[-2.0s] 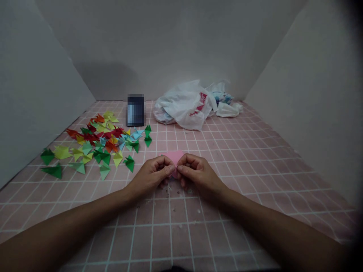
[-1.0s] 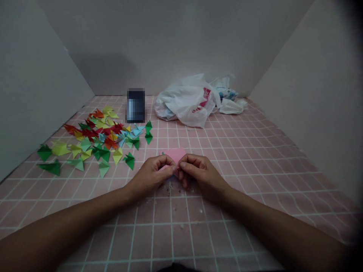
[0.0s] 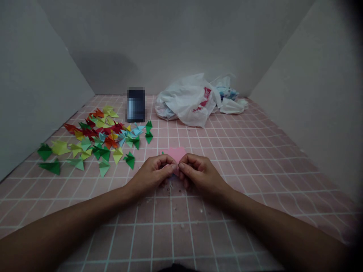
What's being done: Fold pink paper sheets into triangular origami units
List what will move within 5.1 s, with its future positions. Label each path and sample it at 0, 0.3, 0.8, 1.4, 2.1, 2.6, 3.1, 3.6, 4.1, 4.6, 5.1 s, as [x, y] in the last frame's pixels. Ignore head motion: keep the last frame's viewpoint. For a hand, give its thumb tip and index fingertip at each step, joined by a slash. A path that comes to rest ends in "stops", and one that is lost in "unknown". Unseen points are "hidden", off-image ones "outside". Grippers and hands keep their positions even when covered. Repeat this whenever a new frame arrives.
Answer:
left hand: [179, 166]/[175, 171] [178, 163]/[173, 168] [177, 162]/[174, 160] [176, 161]/[174, 158] [173, 158]/[174, 155] [176, 163]/[175, 157] [175, 164]/[173, 167] [180, 167]/[176, 175] [178, 164]/[176, 171] [177, 165]/[178, 157] [176, 167]/[178, 163]
right hand: [177, 164]/[183, 173] [179, 159]/[182, 172] [181, 155]/[181, 169] [181, 155]/[182, 167] [179, 160]/[184, 171] [177, 163]/[183, 171] [185, 153]/[184, 166] [180, 160]/[185, 169] stops

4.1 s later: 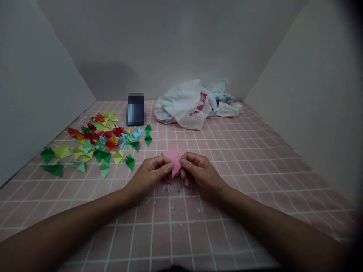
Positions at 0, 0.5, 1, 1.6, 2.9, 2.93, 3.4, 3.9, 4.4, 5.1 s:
left hand: [176, 165]/[174, 172] [175, 166]/[176, 158] [174, 167]/[176, 163] [174, 164]/[172, 169] [173, 164]/[171, 163] [174, 164]/[171, 163] [173, 165]/[170, 162] [173, 164]/[175, 156] [174, 163]/[177, 156] [174, 165]/[178, 157]
right hand: [178, 159]/[181, 169] [179, 159]/[182, 169] [178, 159]/[183, 168] [177, 161]/[181, 166] [176, 167]/[178, 164] stops

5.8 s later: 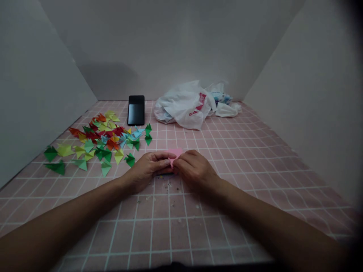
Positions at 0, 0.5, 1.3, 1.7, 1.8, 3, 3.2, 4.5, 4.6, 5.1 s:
right hand: [175, 165]/[175, 174] [178, 165]/[179, 172] [179, 160]/[183, 154] [175, 164]/[181, 163] [175, 163]/[182, 162] [174, 162]/[178, 164] [174, 163]/[179, 167] [173, 166]/[175, 168] [174, 166]/[175, 169] [175, 167]/[174, 171]

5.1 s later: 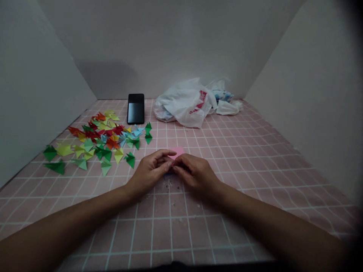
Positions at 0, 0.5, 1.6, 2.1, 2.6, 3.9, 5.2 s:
left hand: [174, 163]/[176, 155] [176, 164]/[177, 157] [174, 167]/[176, 156] [174, 167]/[174, 158] [174, 166]/[174, 157] [164, 163]/[166, 155] [166, 170]/[170, 167]
right hand: [176, 166]/[175, 170] [175, 167]/[174, 171] [177, 166]/[177, 171] [179, 167]/[178, 171] [178, 167]/[178, 171] [182, 161]/[183, 161] [177, 170]/[173, 164]

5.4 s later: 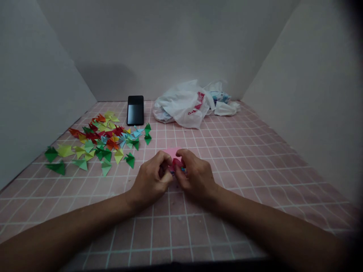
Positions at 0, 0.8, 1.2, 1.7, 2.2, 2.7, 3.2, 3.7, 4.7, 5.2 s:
left hand: [166, 171]/[169, 168] [163, 169]/[167, 166] [175, 170]/[177, 158] [175, 168]/[180, 159] [171, 163]/[175, 163] [174, 166]/[176, 164] [175, 163]/[174, 166] [179, 168]/[174, 166] [176, 166]/[171, 167] [173, 160]/[166, 161]
right hand: [178, 165]/[174, 160] [179, 168]/[174, 161] [181, 165]/[178, 160] [178, 164]/[180, 163] [178, 166]/[178, 162] [174, 166]/[179, 166] [176, 166]/[178, 165] [178, 167]/[180, 169] [176, 168]/[178, 167] [175, 160]/[177, 162]

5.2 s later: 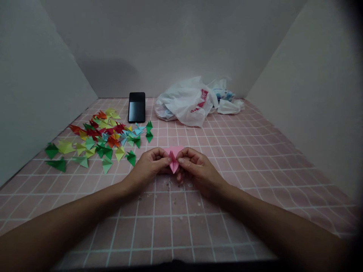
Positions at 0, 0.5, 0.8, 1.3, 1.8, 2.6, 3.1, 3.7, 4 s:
folded pink origami paper: [174, 162] [175, 166] [176, 167] [175, 168] [175, 170] [176, 176] [173, 164] [175, 160] [178, 157]
left hand: [175, 159]/[168, 160] [176, 162]/[169, 163] [177, 163]/[170, 163] [177, 163]/[171, 165] [179, 165]/[175, 168] [177, 173]/[176, 175] [168, 159]/[168, 159] [173, 163]/[171, 159] [177, 166]/[175, 165]
right hand: [177, 159]/[180, 161] [174, 162]/[179, 162] [174, 163]/[180, 163] [175, 164]/[179, 165] [175, 164]/[180, 166] [177, 165]/[179, 173] [169, 167]/[179, 175] [174, 164]/[176, 167] [176, 161]/[179, 161]

